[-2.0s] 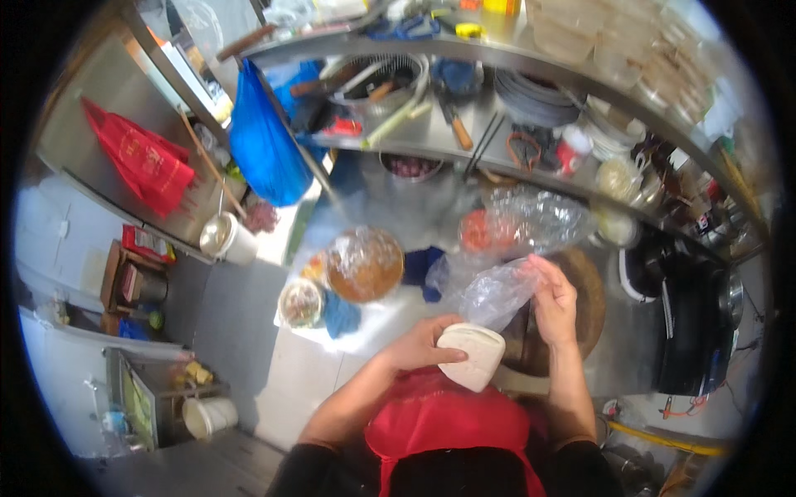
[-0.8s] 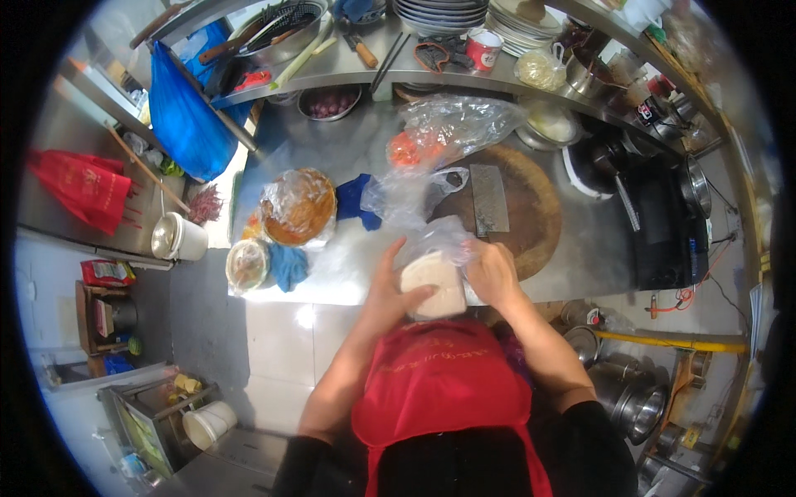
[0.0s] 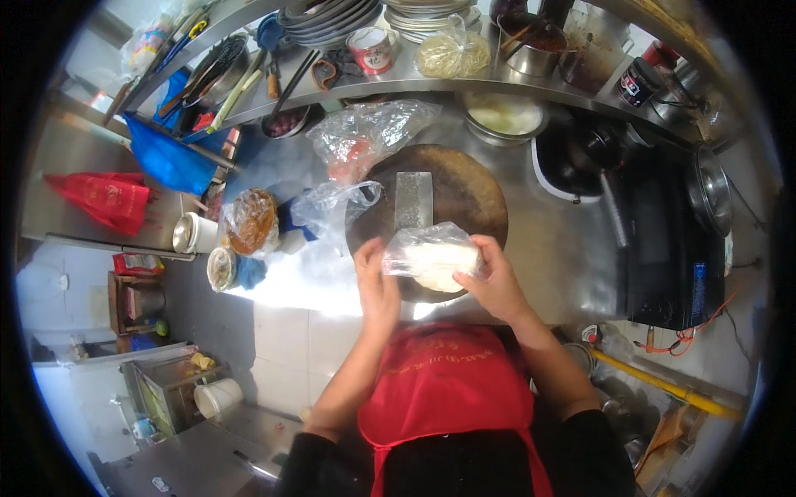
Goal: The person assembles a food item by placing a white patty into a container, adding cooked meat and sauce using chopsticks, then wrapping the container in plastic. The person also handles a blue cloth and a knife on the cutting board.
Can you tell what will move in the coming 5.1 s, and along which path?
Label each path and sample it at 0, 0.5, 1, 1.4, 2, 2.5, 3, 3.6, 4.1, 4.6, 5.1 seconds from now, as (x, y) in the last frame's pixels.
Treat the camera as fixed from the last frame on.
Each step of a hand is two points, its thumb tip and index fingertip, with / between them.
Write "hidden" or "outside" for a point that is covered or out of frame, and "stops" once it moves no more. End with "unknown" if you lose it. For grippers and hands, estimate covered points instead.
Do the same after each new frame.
white folded flatbread: (442, 265) (455, 267) (457, 278) (469, 278) (473, 307) (497, 292) (584, 321) (650, 226) hidden hidden hidden
small clear plastic bag: (430, 253) (451, 275) (461, 282) (489, 271) (482, 303) (505, 283) (590, 325) (651, 226) hidden hidden hidden
black microwave door: (653, 236) (653, 236) (653, 236) (653, 236) (653, 236) (633, 226) (626, 202) (625, 200) (650, 226) stops
left hand: (384, 261)/(387, 249) (416, 266)/(434, 257) (461, 281)/(459, 230) (454, 263)/(466, 257) (450, 281)/(468, 284) (486, 286)/(487, 276) (550, 286)/(554, 255) (585, 270)/(586, 229) (551, 323)/(559, 310) (412, 310)/(413, 302) (358, 240)/(328, 218)
right hand: (456, 274)/(463, 244) (480, 278)/(491, 231) (481, 267)/(486, 236) (547, 249)/(547, 253) (615, 314)/(626, 321) (584, 319)/(586, 327) (588, 327)/(577, 326) (617, 255)/(608, 254) (633, 313)/(622, 320) (626, 294)/(617, 286) (410, 289)/(411, 271)

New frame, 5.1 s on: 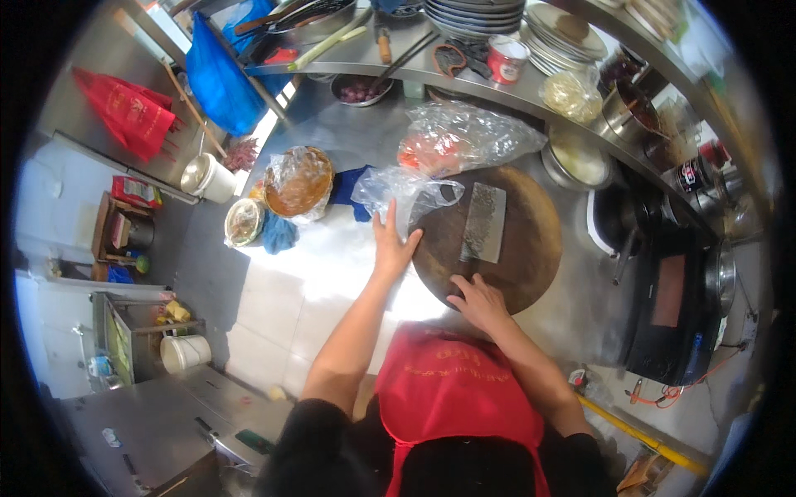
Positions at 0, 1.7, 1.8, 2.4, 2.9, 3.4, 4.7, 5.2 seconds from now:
sauce-stained plastic wrap: (296, 174) (296, 174) (296, 174) (295, 178) (303, 187) (318, 175) (297, 151) (283, 166)
dark blue cloth: (352, 190) (352, 190) (352, 190) (352, 190) (352, 190) (352, 190) (350, 192) (327, 195)
left hand: (412, 235)/(390, 204) (324, 253)/(323, 252) (321, 230)/(324, 234) (304, 198)/(310, 198) (317, 209)/(302, 203) (286, 215)/(285, 210) (288, 170)/(286, 165) (266, 149)/(265, 151)
right hand: (456, 298)/(459, 280) (386, 108)/(397, 90) (355, 218)/(356, 212) (324, 210)/(323, 197) (356, 166)/(355, 167) (364, 130)/(362, 132) (381, 201)/(386, 184) (361, 199)/(362, 201)

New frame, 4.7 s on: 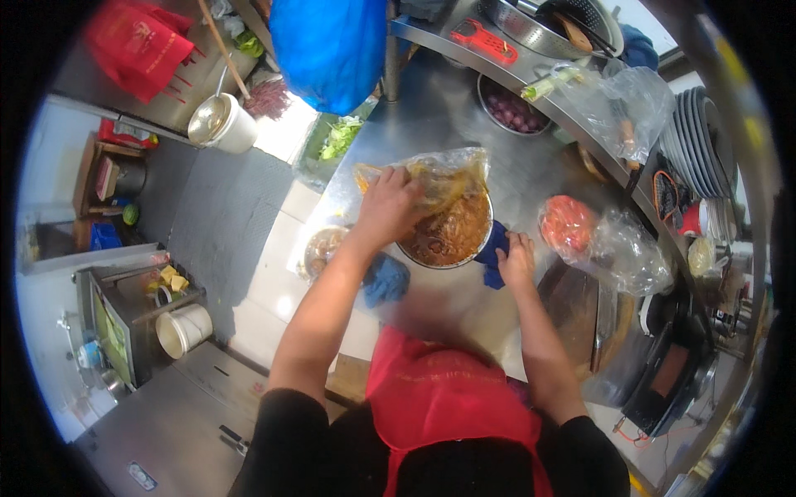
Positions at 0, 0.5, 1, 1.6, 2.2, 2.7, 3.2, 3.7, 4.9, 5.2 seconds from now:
metal bowl of cooked meat: (444, 221) (444, 221) (444, 221) (444, 221) (444, 221) (435, 223) (445, 232) (484, 245) (511, 249) (512, 247)
sauce-stained plastic wrap: (433, 176) (387, 175) (372, 169) (365, 183) (364, 177) (364, 177) (386, 185) (392, 200) (329, 153) (329, 153)
dark blue cloth: (494, 255) (484, 268) (473, 268) (485, 273) (493, 252) (490, 236) (492, 251) (523, 283) (525, 303) (525, 307)
left hand: (418, 203)/(415, 193) (367, 144)/(362, 145) (340, 126)/(337, 129) (332, 151)/(325, 150) (344, 217)/(341, 213) (360, 235)/(355, 230) (377, 191)/(383, 168) (358, 162)/(359, 162) (311, 208)/(310, 195) (380, 276)/(380, 265)
right hand: (499, 250)/(508, 232) (491, 254)/(490, 256) (476, 244)/(476, 247) (509, 276)/(501, 274) (499, 232)/(499, 227) (480, 216)/(470, 212) (488, 241)/(483, 239) (524, 272)/(522, 271) (542, 295)/(538, 286) (545, 301)/(540, 293)

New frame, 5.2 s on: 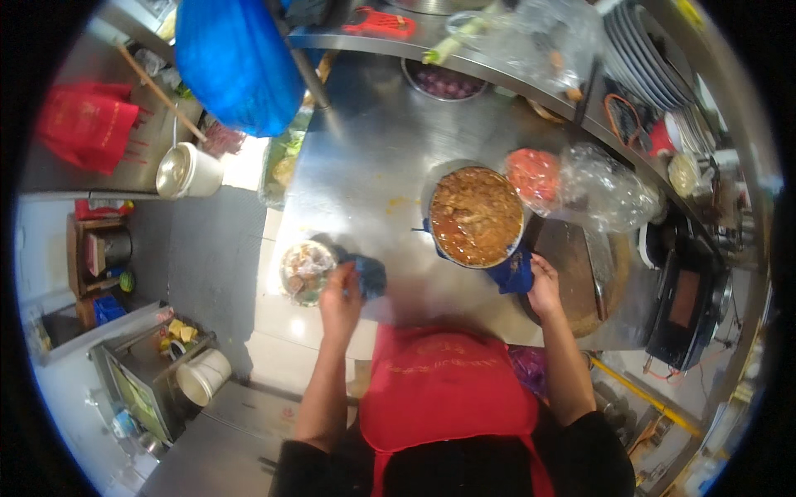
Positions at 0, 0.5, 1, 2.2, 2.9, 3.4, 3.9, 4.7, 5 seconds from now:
dark blue cloth: (511, 272) (498, 278) (501, 279) (450, 307) (381, 183) (386, 176) (393, 173) stops
light blue rag: (368, 276) (368, 276) (368, 276) (368, 276) (368, 276) (368, 276) (368, 276) (360, 266) (367, 259)
small plastic-covered white bowl: (307, 270) (307, 270) (307, 270) (307, 270) (308, 272) (309, 261) (317, 211) (329, 220) (329, 220)
left hand: (354, 277)/(352, 267) (434, 304)/(433, 297) (442, 278)/(440, 270) (358, 313)/(355, 305) (311, 308)/(303, 302) (304, 290)/(298, 283) (306, 242)/(300, 237) (362, 272)/(345, 254) (374, 270)/(363, 251)
right hand: (531, 260)/(524, 254) (525, 278)/(519, 276) (526, 288)/(525, 280) (488, 300)/(472, 296) (375, 249)/(363, 225) (400, 153)/(397, 144) (429, 190)/(424, 181) (490, 211)/(488, 204) (463, 179)/(466, 169)

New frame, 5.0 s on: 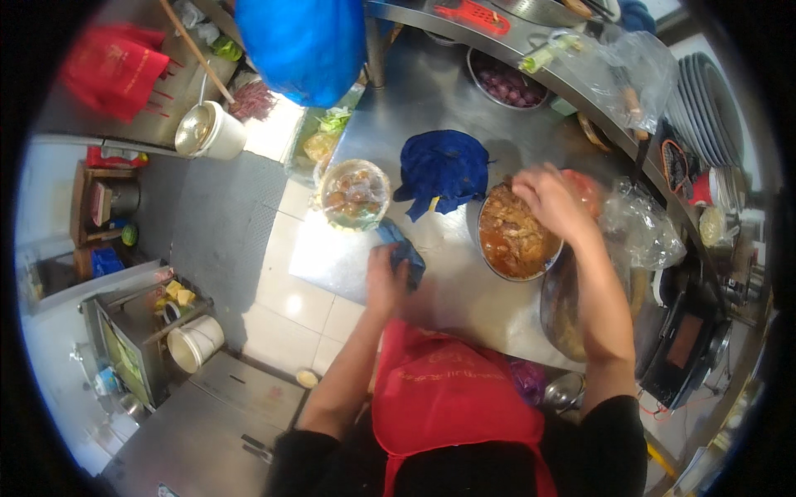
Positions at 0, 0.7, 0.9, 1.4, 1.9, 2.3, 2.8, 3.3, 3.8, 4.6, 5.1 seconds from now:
light blue rag: (402, 253) (403, 261) (399, 265) (404, 250) (403, 252) (424, 261) (473, 317) (471, 305) (476, 317) stops
dark glove with orange cuff: (678, 168) (678, 168) (678, 168) (678, 168) (678, 168) (678, 168) (678, 168) (670, 155) (713, 233) (598, 351) (618, 339)
left hand: (404, 265)/(396, 244) (395, 274)/(388, 254) (387, 267)/(385, 255) (395, 257)/(394, 244) (393, 255)/(404, 249) (385, 242)/(393, 240) (452, 297)/(457, 298) (453, 318)/(459, 297) (486, 331)/(496, 308) (583, 364)/(590, 354) (608, 339)/(614, 331)
right hand: (517, 190)/(521, 180) (513, 173)/(518, 182) (532, 252)/(530, 258) (649, 270)/(657, 261) (435, 313)/(433, 276) (436, 284)/(444, 277) (487, 324)/(491, 320) (674, 175)/(677, 173) (747, 256)/(746, 250) (607, 357)/(614, 354) (583, 387)/(592, 388)

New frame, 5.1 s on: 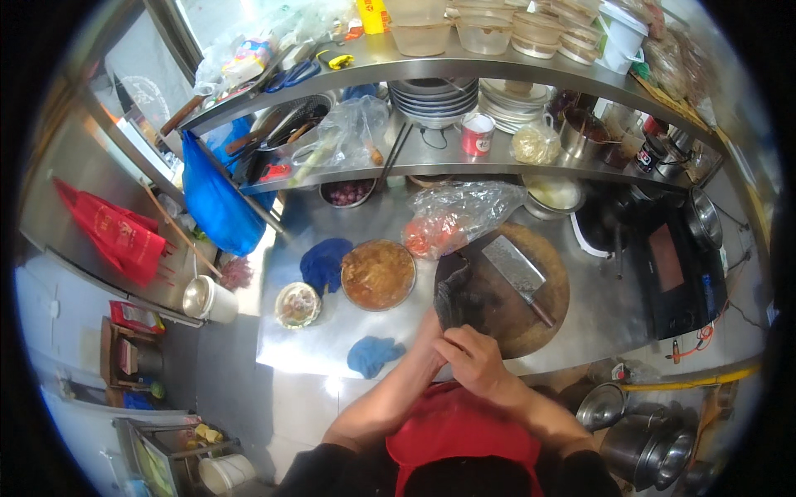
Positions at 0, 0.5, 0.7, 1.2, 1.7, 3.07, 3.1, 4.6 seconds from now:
dark glove with orange cuff: (455, 293) (492, 295) (520, 299) (533, 297) (433, 348) (415, 354) (411, 355) (269, 325)
left hand: (465, 304)/(476, 295) (481, 275)/(494, 266) (502, 267)/(516, 258) (528, 274)/(537, 269) (448, 327)/(451, 322) (428, 346)/(431, 333) (426, 348)/(427, 334) (284, 318)/(289, 310)
right hand: (451, 353)/(439, 342) (487, 368)/(478, 358) (498, 368)/(494, 358) (509, 369)/(509, 356) (598, 359)/(593, 358) (490, 218)/(486, 214) (470, 199)/(465, 196) (270, 5)/outside

